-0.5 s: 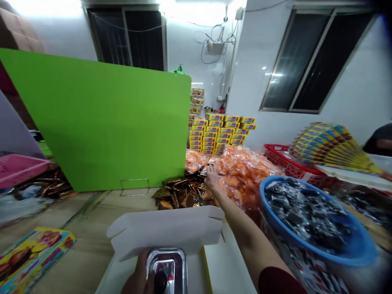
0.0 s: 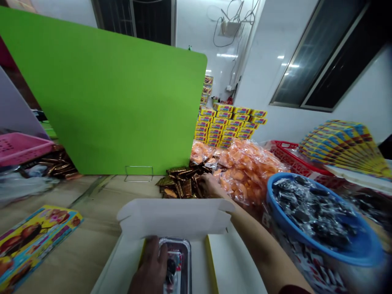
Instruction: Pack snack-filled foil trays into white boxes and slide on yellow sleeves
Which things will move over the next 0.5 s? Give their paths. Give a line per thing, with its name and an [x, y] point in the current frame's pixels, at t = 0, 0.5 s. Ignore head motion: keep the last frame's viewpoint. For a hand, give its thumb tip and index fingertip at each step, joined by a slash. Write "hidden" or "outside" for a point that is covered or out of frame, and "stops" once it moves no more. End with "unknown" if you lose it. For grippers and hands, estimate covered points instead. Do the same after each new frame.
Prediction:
foil tray: [173, 265] [169, 283]
wrapped black candy: [171, 268] [167, 277]
left hand: [149, 276]/[165, 246] [141, 279]/[149, 259]
right hand: [201, 182]/[199, 181] [304, 231]/[309, 230]

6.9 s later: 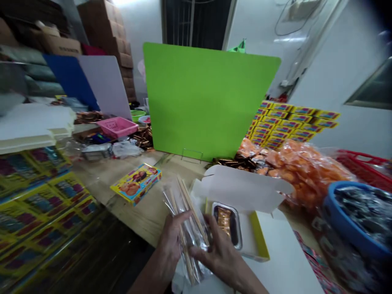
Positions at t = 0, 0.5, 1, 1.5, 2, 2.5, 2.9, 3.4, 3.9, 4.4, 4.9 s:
foil tray: [227, 225] [227, 225] [227, 225] [230, 224] [232, 219] [206, 215] [233, 220] [230, 221] [236, 221] stops
gold snack packet: [224, 222] [224, 222] [224, 222] [224, 222] [227, 217] [203, 212] [230, 218] [231, 220] [240, 220] [243, 216] [243, 216]
bundle of wrapped wooden sticks: [187, 229] [167, 223] [172, 203] [185, 198] stops
single wrapped wooden stick: hidden [185, 195] [247, 226] [267, 240] [290, 251] [228, 220] [255, 244] [255, 244] [255, 244] hidden hidden
wrapped orange snack: hidden hidden hidden hidden hidden hidden hidden hidden [294, 183] [306, 234] [291, 237]
wrapped orange snack: hidden hidden hidden hidden hidden hidden hidden hidden [304, 189] [322, 244] [320, 237]
left hand: [193, 211]/[195, 211] [169, 210]/[171, 209] [177, 196]/[171, 184] [216, 219]/[220, 214] [212, 210]/[218, 204] [192, 206]/[192, 200] [215, 209]/[219, 207] [217, 213]/[213, 212] [220, 218]/[215, 208] [284, 240]/[280, 235] [265, 229]/[260, 230]
right hand: [192, 248]/[196, 221] [189, 209]/[187, 220] [257, 245]/[258, 257] [278, 265]/[273, 266] [299, 265]/[294, 269] [247, 228]/[243, 230] [275, 239]/[271, 239] [279, 203]/[278, 201] [291, 197]/[288, 193] [287, 245]/[284, 239] [294, 233]/[282, 236]

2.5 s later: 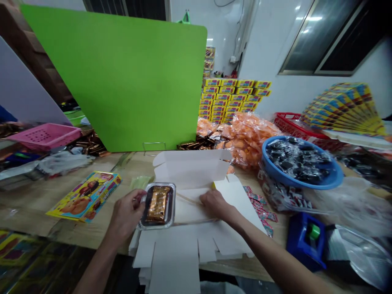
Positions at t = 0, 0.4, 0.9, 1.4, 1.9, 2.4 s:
foil tray: [158, 205] [189, 200] [189, 201] [190, 200] [186, 201] [186, 201]
gold snack packet: [158, 203] [188, 198] [189, 200] [192, 198] [188, 195] [188, 195]
single wrapped wooden stick: [191, 200] [210, 212] [210, 212] [210, 212] hidden hidden
wrapped orange snack: hidden hidden hidden [236, 150] [225, 193] [210, 201]
wrapped orange snack: hidden hidden hidden [244, 153] [236, 197] [233, 192]
left hand: [146, 202]/[148, 195] [175, 195]/[180, 191] [177, 198]/[176, 198] [178, 202]/[174, 195] [225, 202]/[226, 198] [210, 198]/[209, 201]
right hand: [208, 201]/[205, 203] [225, 202]/[223, 203] [233, 170]/[232, 169] [240, 163]/[238, 160] [228, 204]/[228, 200] [232, 193]/[226, 198]

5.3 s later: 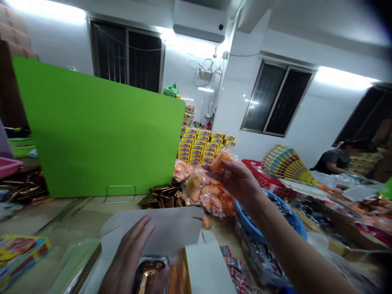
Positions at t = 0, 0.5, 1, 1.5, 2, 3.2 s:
wrapped ridged orange snack: [219, 162] [189, 219] [235, 213] outside outside hidden
orange snack in clear wrapper: [194, 186] [177, 280] outside outside outside hidden
right hand: [222, 161]/[215, 161] [195, 224]/[190, 212] [239, 223]/[246, 211] outside outside outside/[183, 271]

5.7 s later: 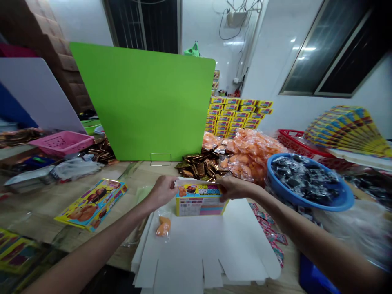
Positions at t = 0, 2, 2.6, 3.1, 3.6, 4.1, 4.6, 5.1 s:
yellow printed box with white interior: [201, 199] [214, 200] [215, 203] [216, 199] [173, 176] [82, 199] stops
orange snack in clear wrapper: [164, 227] [164, 227] [164, 227] [164, 227] [164, 227] [164, 227] [168, 228] [229, 213]
flat white box blank: [205, 241] [205, 241] [205, 241] [205, 241] [205, 241] [205, 241] [191, 238] [196, 242]
left hand: [178, 187]/[181, 190] [203, 204]/[211, 196] [202, 210]/[211, 203] [210, 203]/[212, 189] [166, 188]/[169, 176] [109, 193]/[112, 188] [154, 207]/[155, 209] [169, 200]/[167, 209]
right hand: [223, 200]/[214, 193] outside [210, 207]/[208, 217] [207, 211]/[207, 211] [210, 239]/[209, 234] [195, 240]/[196, 240] [174, 232]/[166, 227] [207, 224]/[207, 217]

